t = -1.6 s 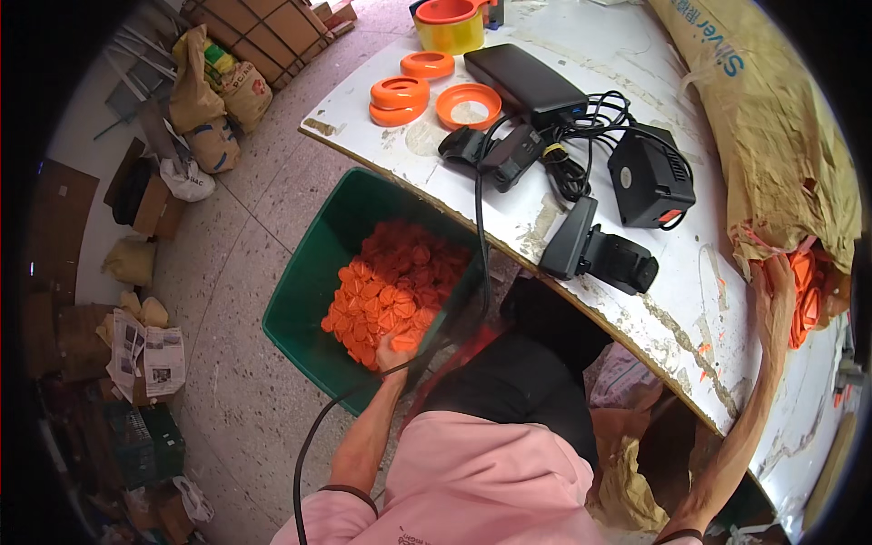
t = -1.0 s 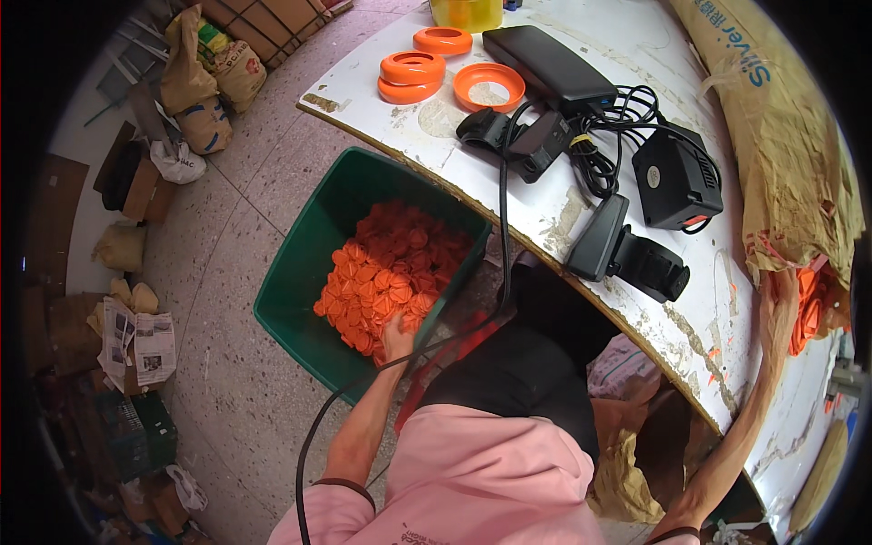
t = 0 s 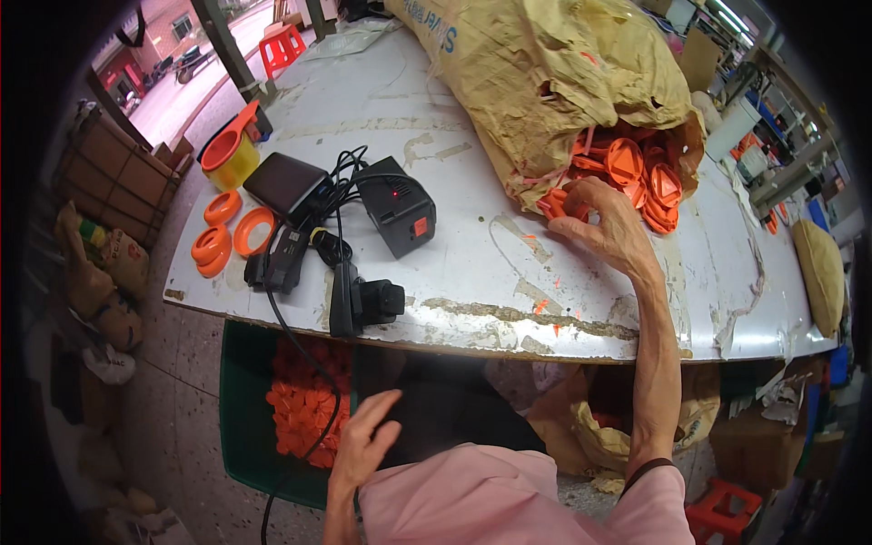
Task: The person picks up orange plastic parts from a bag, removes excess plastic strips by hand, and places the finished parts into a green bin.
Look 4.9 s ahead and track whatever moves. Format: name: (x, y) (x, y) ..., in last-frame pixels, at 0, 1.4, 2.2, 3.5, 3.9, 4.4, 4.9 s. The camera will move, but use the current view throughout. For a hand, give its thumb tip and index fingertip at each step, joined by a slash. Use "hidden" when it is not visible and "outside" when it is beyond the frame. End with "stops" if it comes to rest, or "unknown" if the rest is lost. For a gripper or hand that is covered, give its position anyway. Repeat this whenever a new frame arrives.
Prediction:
orange plastic disc: (557, 206) (533, 288) (534, 293) (538, 278) stops
left hand: (398, 426)/(397, 396) (528, 310)/(504, 252) (523, 307)/(504, 250) unknown
right hand: (555, 227)/(573, 212) (587, 200)/(579, 187) (562, 304)/(535, 264) (563, 269)/(542, 249) (564, 273)/(543, 250) (562, 272)/(541, 246) (565, 261)/(545, 237)

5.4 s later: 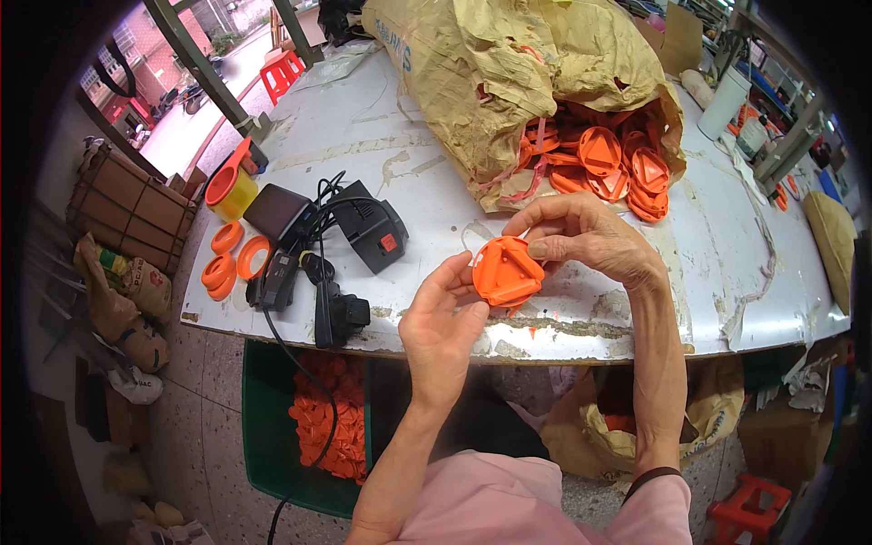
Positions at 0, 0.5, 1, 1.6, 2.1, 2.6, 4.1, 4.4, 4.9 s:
orange plastic disc: (507, 271) (506, 275) (504, 276) (499, 279) (496, 280) (496, 290) (498, 293) (496, 294) (490, 294)
orange plastic disc: hidden hidden hidden hidden hidden hidden hidden (548, 196) (549, 222)
left hand: (490, 306)/(466, 256) (494, 306)/(470, 256) (500, 309)/(468, 254) (500, 309)/(467, 253) (504, 314)/(471, 251) (511, 317)/(479, 255) stops
right hand: (530, 251)/(512, 239) (533, 260)/(512, 241) (529, 261)/(510, 237) (532, 283)/(509, 239) (528, 273)/(505, 242) (526, 283)/(501, 254) (518, 169)/(523, 139) (548, 225)/(557, 183) (534, 172)/(541, 137)

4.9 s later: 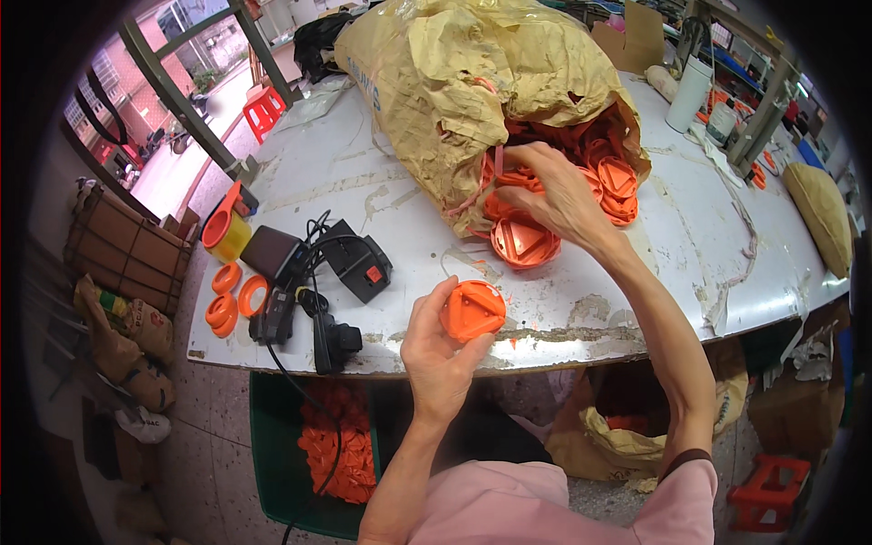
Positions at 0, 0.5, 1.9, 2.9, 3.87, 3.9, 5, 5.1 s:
orange plastic disc: (473, 312) (476, 310) (476, 311) (454, 350) (394, 415) (392, 416) (382, 474) (381, 472)
orange plastic disc: (523, 240) (523, 240) hidden (514, 289) (521, 283) (521, 284) (540, 274) (541, 273)
left hand: (492, 334)/(455, 280) (491, 334)/(456, 282) (491, 336)/(454, 280) (470, 378)/(426, 322) (407, 430)/(377, 402) (406, 431)/(376, 402) (377, 485)/(366, 480) (381, 483)/(371, 478)
right hand: (504, 195)/(508, 161) (470, 198)/(469, 176) (500, 314)/(478, 275) (505, 283)/(490, 256) (522, 279)/(511, 247) (522, 278)/(512, 246) (534, 264)/(535, 230) (534, 265)/(534, 232)

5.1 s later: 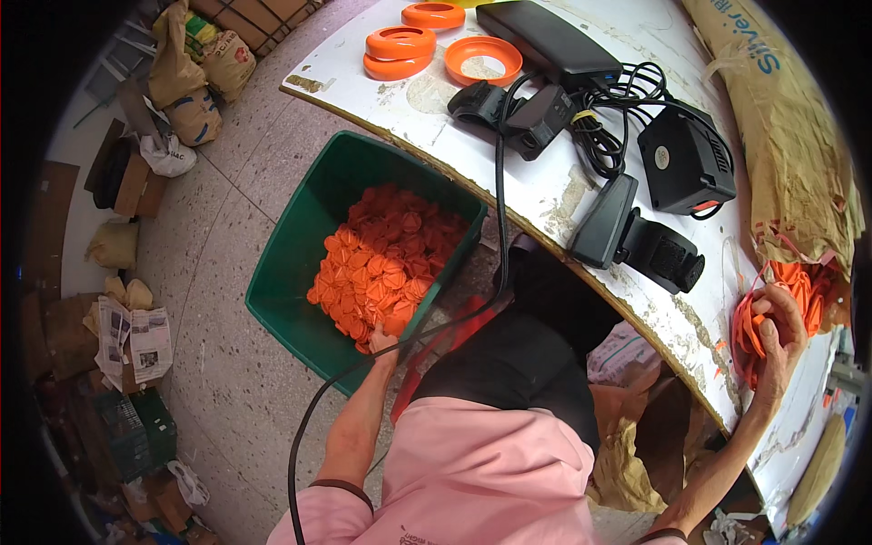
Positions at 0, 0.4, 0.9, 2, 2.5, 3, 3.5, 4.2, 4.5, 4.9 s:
orange plastic disc: (749, 324) (743, 323) (750, 330) (738, 315) (734, 321) (767, 325) (749, 308) (732, 303) (735, 307) (731, 313)
left hand: (388, 335)/(380, 322) (415, 330)/(414, 305) (534, 384)/(553, 350) (703, 335)/(726, 302) (707, 333)/(726, 301) (707, 334)/(728, 300) (729, 328)/(731, 289) (721, 310)/(724, 272) (718, 309)/(721, 272) (724, 299)/(726, 271)
right hand: (760, 320)/(765, 288) (750, 324)/(761, 283) (718, 358)/(747, 292) (753, 307)/(781, 282) (729, 335)/(753, 290) (758, 322)/(778, 301) (732, 344)/(765, 329) (763, 331)/(791, 304) (760, 323)/(767, 291) (748, 340)/(756, 292)

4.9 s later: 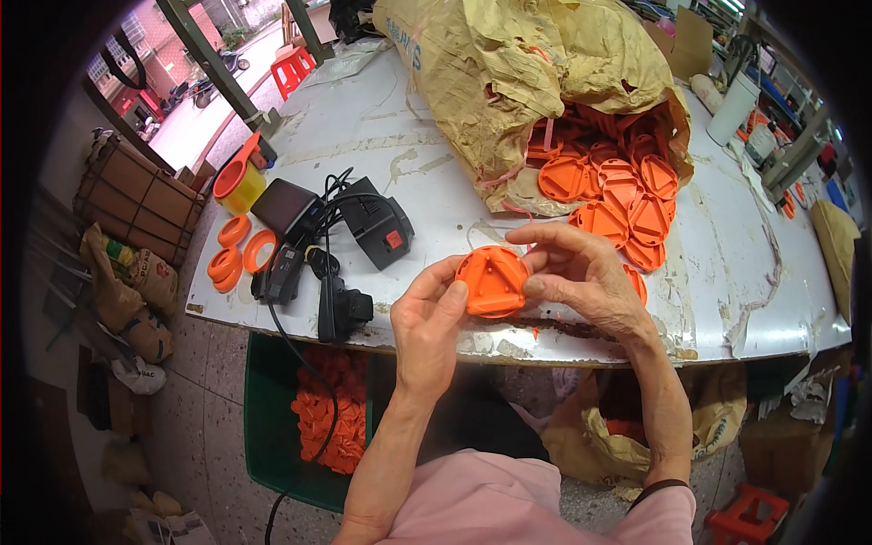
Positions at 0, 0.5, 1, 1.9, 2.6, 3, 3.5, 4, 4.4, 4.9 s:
orange plastic disc: (492, 282) (500, 282) (505, 268) (505, 270) (491, 315) (467, 374) (361, 414) (359, 450) hidden hidden
orange plastic disc: (599, 223) (599, 223) (599, 223) (599, 223) (599, 223) (599, 223) (599, 223) (578, 224) (589, 211) (552, 272)
left hand: (461, 283)/(467, 257) (457, 288)/(458, 258) outside outside (493, 409)/(457, 359) (462, 384)/(451, 348) (357, 416)/(352, 404) (354, 451)/(343, 449) (364, 437)/(355, 418) (500, 350)/(490, 290)
right hand: (529, 287)/(515, 242) (527, 302)/(516, 270) (533, 282)/(524, 265) (533, 284)/(524, 266) (525, 328)/(513, 304) (523, 361)/(502, 339) (610, 218)/(618, 190) (591, 221)/(594, 196) (613, 197)/(604, 184) (576, 251)/(555, 232)

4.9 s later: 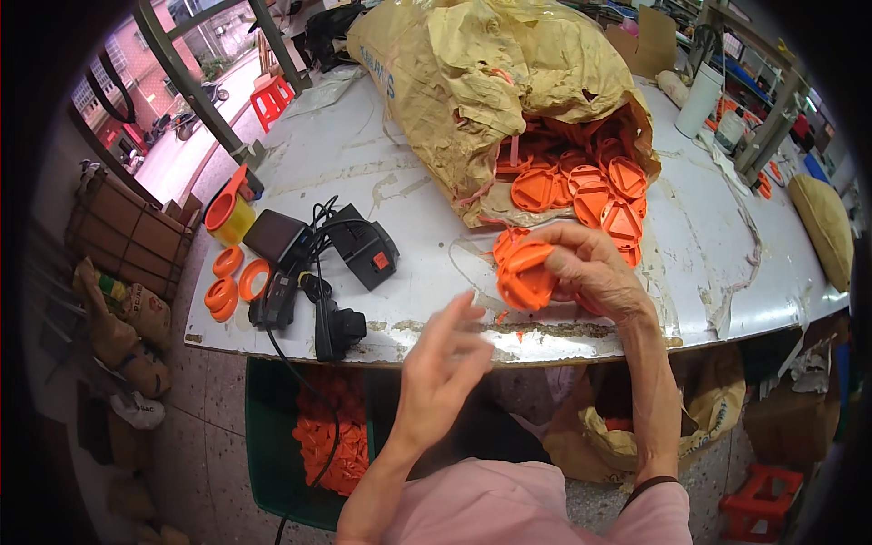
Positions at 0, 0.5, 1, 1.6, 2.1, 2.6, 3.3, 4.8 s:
orange plastic disc: (526, 277) (506, 292) (501, 289) (501, 288) (444, 374) (350, 449) hidden hidden
orange plastic disc: (590, 301) (590, 301) (590, 301) (590, 301) (590, 301) (584, 285) (514, 265) (459, 287)
left hand: (486, 355)/(472, 300) (487, 312)/(479, 278) (481, 305)/(472, 271) (483, 306)/(470, 270) (436, 396)/(426, 358) (347, 456)/(337, 447) (374, 455)/(370, 438) (445, 305)/(435, 273)
right hand: (548, 254)/(527, 239) (533, 309)/(505, 257) (532, 295)/(503, 252) (531, 310)/(501, 249) (563, 275)/(553, 240) (593, 309)/(586, 276) (524, 266)/(514, 238) (489, 301)/(473, 255)

